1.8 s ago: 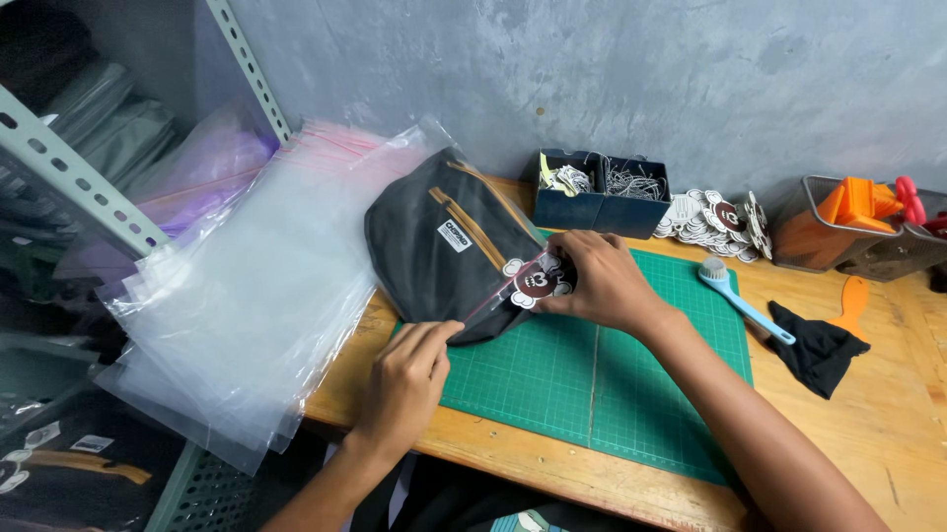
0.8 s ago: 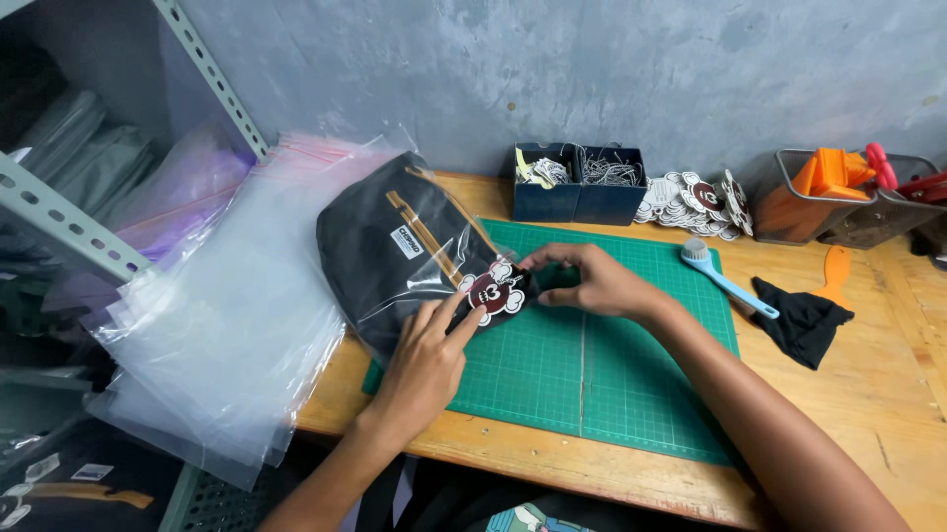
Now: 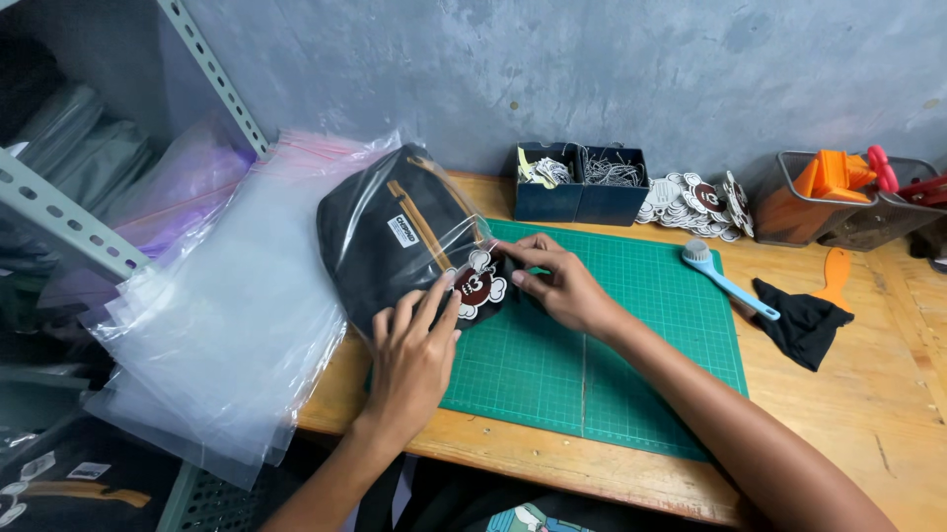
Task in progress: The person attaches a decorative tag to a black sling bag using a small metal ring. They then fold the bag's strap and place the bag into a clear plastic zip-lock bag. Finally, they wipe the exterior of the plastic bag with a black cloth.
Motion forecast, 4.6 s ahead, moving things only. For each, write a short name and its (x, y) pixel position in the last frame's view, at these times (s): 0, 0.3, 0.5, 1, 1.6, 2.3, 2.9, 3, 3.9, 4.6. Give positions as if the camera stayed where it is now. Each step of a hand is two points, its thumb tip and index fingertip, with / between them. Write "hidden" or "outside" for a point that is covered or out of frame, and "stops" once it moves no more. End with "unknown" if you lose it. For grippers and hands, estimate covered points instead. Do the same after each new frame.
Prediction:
black sling bag with bear tag: (408, 245) (411, 239) (411, 237) (425, 246) (428, 242) (424, 241) (424, 242) (422, 241) (444, 247) (448, 238)
clear plastic zip-lock bag: (404, 239) (407, 235) (407, 234) (423, 241) (430, 243) (428, 246) (428, 246) (427, 246) (455, 258) (464, 253)
left hand: (454, 331)/(460, 298) (453, 321)/(459, 286) (451, 314)/(458, 282) (480, 331)/(474, 276) (459, 306)/(472, 288) (487, 301)/(500, 296) (489, 309)/(501, 303) (493, 312)/(503, 304) (521, 368)/(519, 319) (531, 270)/(528, 253)
right hand: (514, 273)/(497, 240) (508, 271)/(502, 234) (514, 269)/(506, 234) (513, 268)/(531, 244) (529, 285)/(515, 246) (523, 286)/(526, 252) (535, 266)/(526, 241) (528, 265)/(525, 241) (571, 253)/(558, 232) (560, 166)/(554, 163)

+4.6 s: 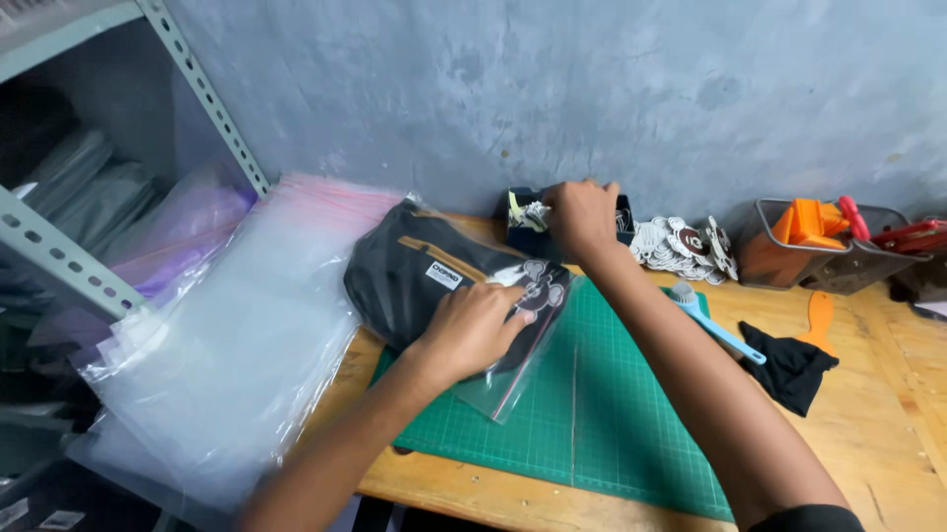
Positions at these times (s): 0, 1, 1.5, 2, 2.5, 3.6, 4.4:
black sling bag with bear tag: (444, 285) (449, 294) (446, 289) (445, 288) (472, 314) (497, 343) (506, 349)
clear plastic zip-lock bag: (459, 300) (459, 305) (460, 304) (460, 293) (488, 322) (513, 347) (515, 351)
small white sachet: hidden (540, 187) (579, 307) (545, 321) (512, 334) stops
left hand: (525, 318)/(522, 300) (517, 225)/(508, 206) (550, 360)/(519, 339) (537, 322)/(525, 326) (589, 367)/(587, 371) (585, 381)/(581, 309) (604, 406)/(608, 322)
right hand: (552, 213)/(547, 210) (552, 190)/(552, 197) (592, 308)/(593, 296) (516, 309)/(518, 305) (611, 298)/(587, 310) (598, 346)/(590, 335) (642, 297)/(626, 306)

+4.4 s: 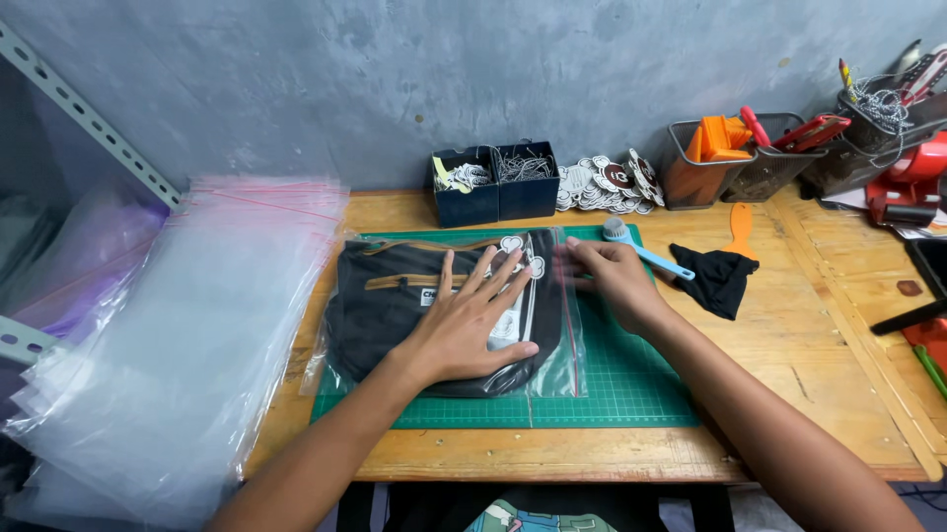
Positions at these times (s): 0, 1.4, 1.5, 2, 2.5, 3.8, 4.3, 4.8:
left hand: (538, 350)/(533, 270) (570, 360)/(545, 274) (567, 358)/(542, 273) (569, 344)/(543, 264) (569, 346)/(546, 264) (572, 349)/(550, 261) (547, 310)/(542, 255) (544, 312)/(542, 254)
right hand: (564, 239)/(553, 252) (556, 240)/(556, 234) (549, 241)/(548, 237) (543, 231)/(546, 244) (548, 229)/(550, 240) (555, 234)/(557, 245) (552, 239)/(559, 252) (554, 253)/(566, 265)

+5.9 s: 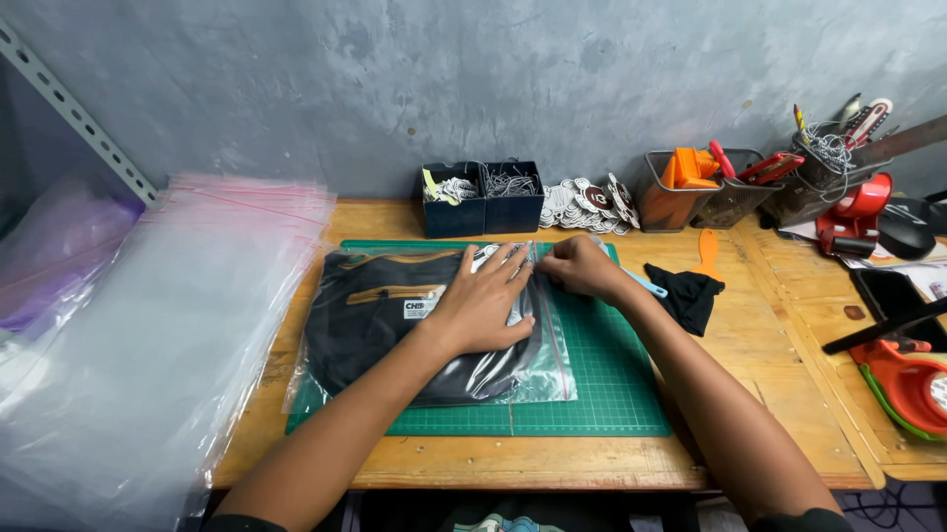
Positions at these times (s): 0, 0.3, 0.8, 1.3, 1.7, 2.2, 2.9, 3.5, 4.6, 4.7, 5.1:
right hand: (538, 267)/(547, 278) (539, 271)/(547, 281) (540, 278)/(550, 288) (540, 281)/(553, 289) (538, 281)/(551, 292) (549, 284)/(550, 295) (550, 302)/(559, 313) (546, 315)/(558, 325) (553, 332)/(567, 343) (554, 333)/(569, 343) (563, 344)/(565, 354)

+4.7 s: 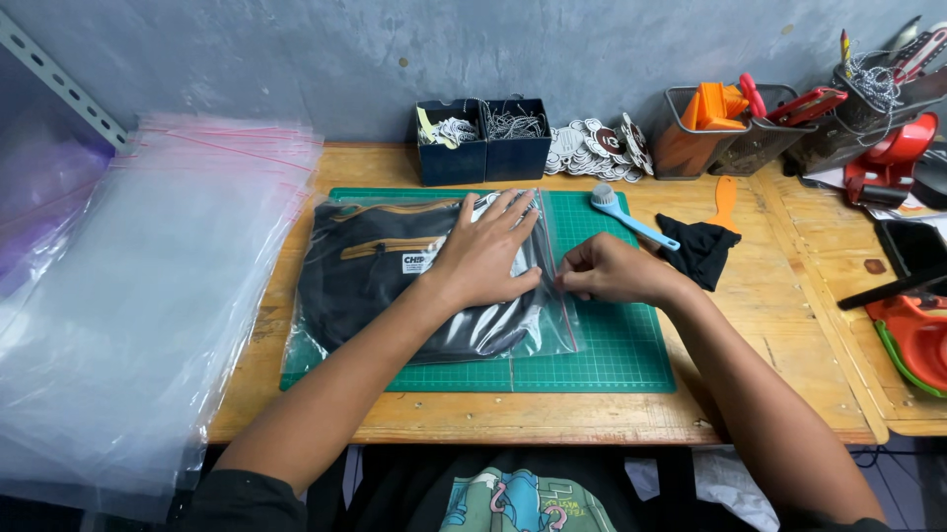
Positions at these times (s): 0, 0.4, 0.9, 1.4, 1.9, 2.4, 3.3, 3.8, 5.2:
black sling bag with bear tag: (419, 276) (419, 276) (419, 276) (444, 284) (438, 284) (436, 283) (435, 283) (441, 263) (453, 269)
clear plastic zip-lock bag: (431, 276) (431, 276) (431, 276) (450, 286) (445, 285) (443, 285) (443, 284) (448, 266) (458, 272)
left hand: (536, 272)/(535, 215) (537, 273)/(535, 215) (536, 274)/(535, 215) (539, 232)/(552, 172) (473, 316)/(438, 225) (470, 323)/(438, 226) (471, 341)/(438, 226) (474, 324)/(435, 219) (511, 341)/(511, 275)
right hand: (558, 285)/(573, 296) (567, 297)/(569, 307) (567, 310)/(570, 320) (551, 220)/(555, 203) (470, 273)/(466, 227) (462, 289)/(463, 234) (459, 304)/(461, 232) (461, 280)/(471, 216) (555, 249)/(558, 246)

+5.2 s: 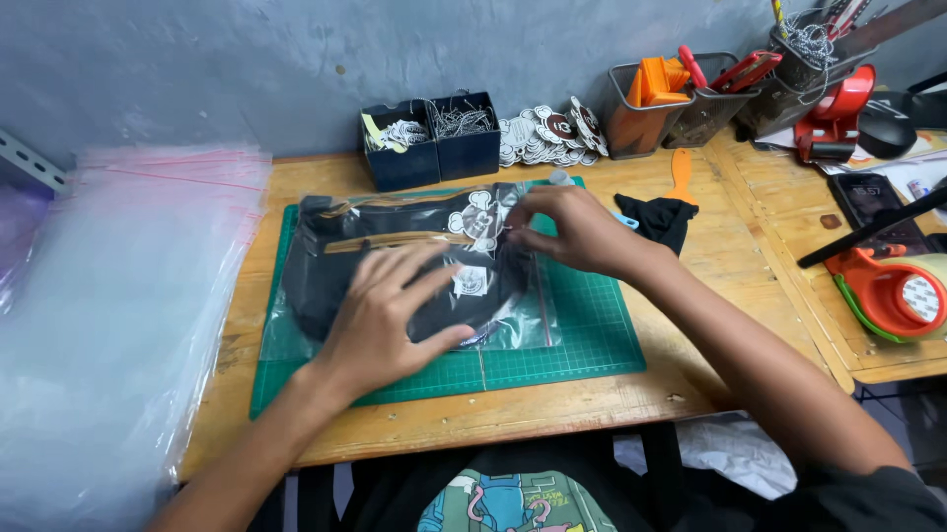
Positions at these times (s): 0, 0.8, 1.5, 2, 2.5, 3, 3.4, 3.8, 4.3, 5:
black cloth: (658, 220) (658, 220) (658, 220) (658, 220) (658, 220) (658, 220) (658, 220) (642, 225) (549, 205) (463, 249)
left hand: (471, 335)/(464, 269) (531, 352)/(528, 348) (523, 350)/(514, 353) (514, 343)/(501, 350) (515, 352)/(512, 348) (543, 352)/(538, 347) (492, 300)/(490, 257) (505, 294)/(505, 253) (485, 255)/(478, 214) (437, 213)/(444, 228)
right hand: (509, 237)/(512, 233) (535, 312)/(536, 273) (534, 341)/(535, 283) (535, 356)/(531, 280) (531, 347)/(535, 284) (558, 235)/(560, 240) (582, 220)/(579, 207) (656, 207)/(659, 178) (563, 181)/(583, 168) (509, 218)/(509, 200)

